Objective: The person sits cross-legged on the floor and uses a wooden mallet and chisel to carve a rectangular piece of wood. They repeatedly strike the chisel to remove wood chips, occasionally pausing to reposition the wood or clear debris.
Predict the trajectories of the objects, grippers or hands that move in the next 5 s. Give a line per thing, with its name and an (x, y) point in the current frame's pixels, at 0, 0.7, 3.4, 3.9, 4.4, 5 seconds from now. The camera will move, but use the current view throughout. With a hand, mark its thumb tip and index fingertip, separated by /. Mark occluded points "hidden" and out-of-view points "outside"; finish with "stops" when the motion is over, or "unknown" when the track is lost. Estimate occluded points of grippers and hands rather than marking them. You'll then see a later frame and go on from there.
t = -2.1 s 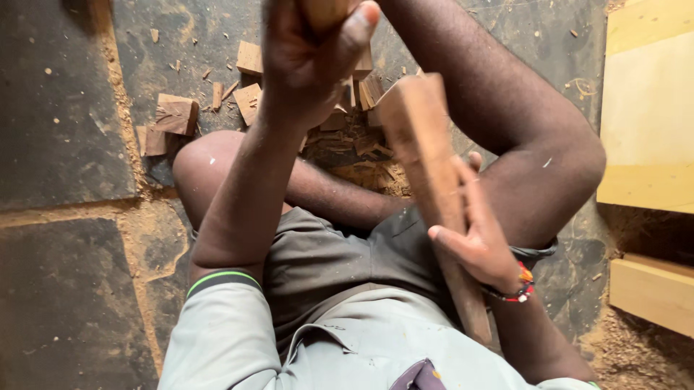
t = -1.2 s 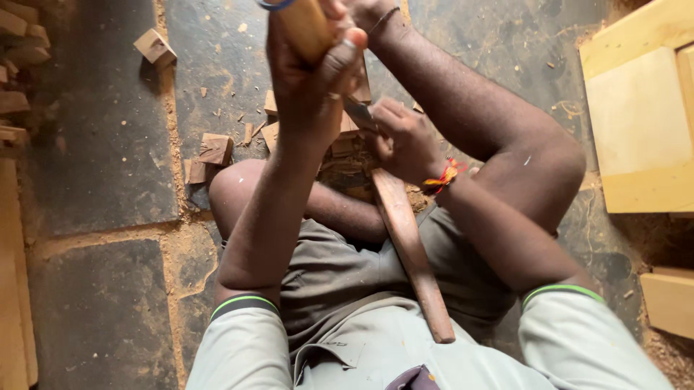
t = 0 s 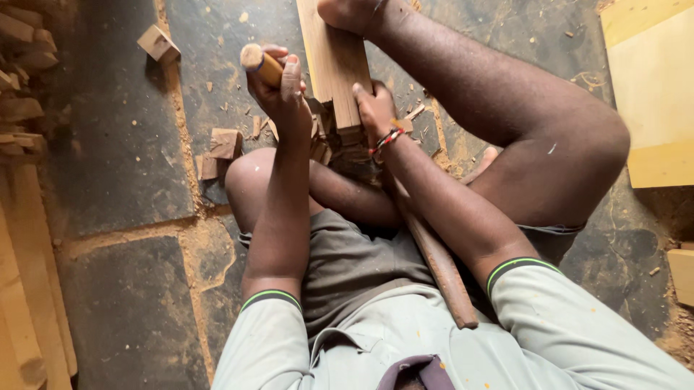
wooden-handled chisel with blue ring: (284, 80) (394, 54) hidden hidden hidden hidden
rectangular wooden plank with notched end: (336, 60) (329, 77) stops
left hand: (294, 63)/(281, 60) (418, 43)/(403, 32) unknown
right hand: (358, 86)/(361, 85) (378, 129)/(375, 106) (376, 125)/(375, 117) (375, 124)/(373, 115) (373, 125)/(371, 118) (413, 212)/(417, 166)

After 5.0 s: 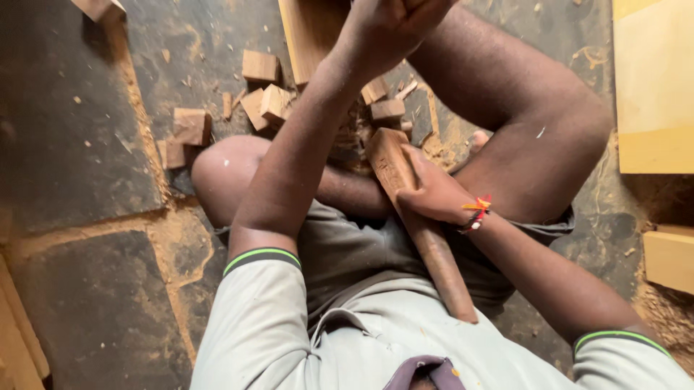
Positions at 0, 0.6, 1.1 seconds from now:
wooden mallet: (421, 220) (592, 132) (652, 40)
right hand: (399, 192)/(403, 142) (563, 189)/(515, 145) (575, 90)/(673, 29)

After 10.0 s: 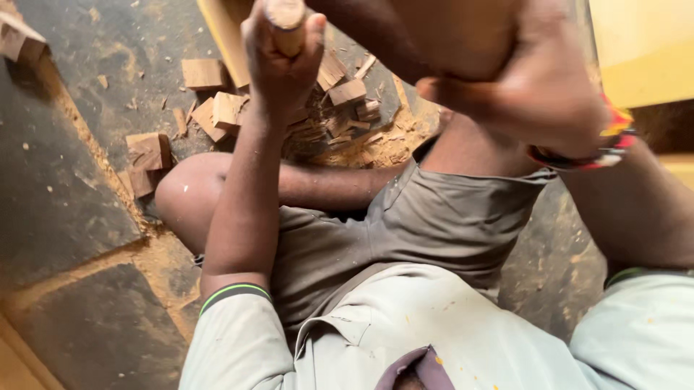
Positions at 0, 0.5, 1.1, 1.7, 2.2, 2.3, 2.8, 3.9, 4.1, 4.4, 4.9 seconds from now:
wooden-handled chisel with blue ring: (287, 41) (213, 22) (234, 32) (214, 42) (211, 48) (214, 49) (212, 51) (234, 27) (234, 22) (250, 20) (192, 22)
left hand: (321, 14)/(306, 12) (217, 6)/outside (260, 13)/(250, 7) (250, 13)/(241, 31) (241, 14)/(232, 29) (242, 14)/(235, 33) (238, 15)/(233, 36) (259, 2)/(246, 7) outside outside outside/(221, 25)

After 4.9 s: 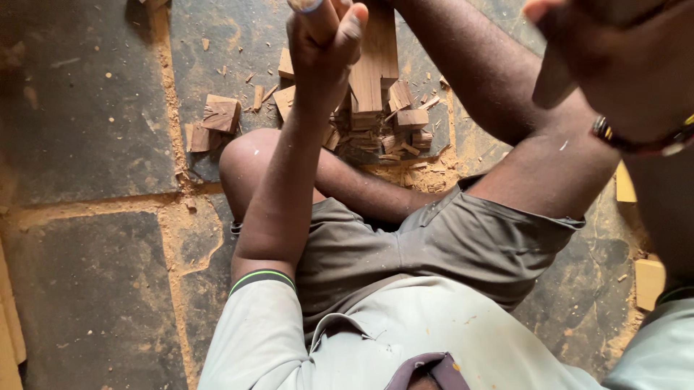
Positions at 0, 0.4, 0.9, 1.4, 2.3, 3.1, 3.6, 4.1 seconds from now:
wooden mallet: (580, 38) (574, 33) (569, 36) (556, 35) (544, 58) (521, 77) (525, 83) (514, 81)
wooden-handled chisel with blue ring: (322, 24) (320, 18) (320, 23) (328, 32) (319, 41) (305, 36) (307, 51) (311, 52)
left hand: (364, 13)/(344, 37) (355, 3)/(324, 36) (357, 11)/(341, 38) (364, 27)/(351, 29) (354, 28)/(337, 24) (329, 22)/(312, 20) (336, 35)/(320, 34) (344, 31)/(329, 32)
right hand: (546, 33)/(580, 16) (538, 43)/(574, 19) (524, 46)/(574, 62) (509, 52)/(560, 68) (502, 85)/(541, 28) (488, 115)/(508, 73) (502, 100)/(512, 78) (491, 95)/(505, 74)

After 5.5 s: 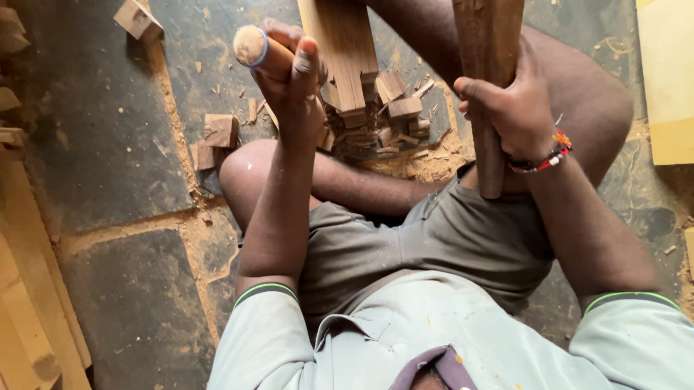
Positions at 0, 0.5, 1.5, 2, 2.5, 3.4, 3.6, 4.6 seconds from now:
wooden mallet: (489, 60) (303, 32) hidden hidden hidden (505, 53) (507, 60) (500, 61)
wooden-handled chisel with blue ring: (282, 65) (300, 78) (315, 33) (320, 36) (324, 42) (264, 103) (299, 104) (277, 50)
left hand: (311, 45)/(294, 44) (313, 42)/(303, 39) (346, 18)/(328, 16) (356, 25)/(344, 23) (360, 33)/(346, 42) (286, 74)/(270, 81) (324, 72)/(306, 88) (302, 30)/(284, 36)
right hand: (461, 80)/(487, 30) (519, 36)/outside (489, 43)/(515, 15) (484, 39)/(507, 24) (459, 40)/(483, 38) (493, 44)/(485, 38) (492, 45)/(485, 39) (476, 57)/(486, 44)

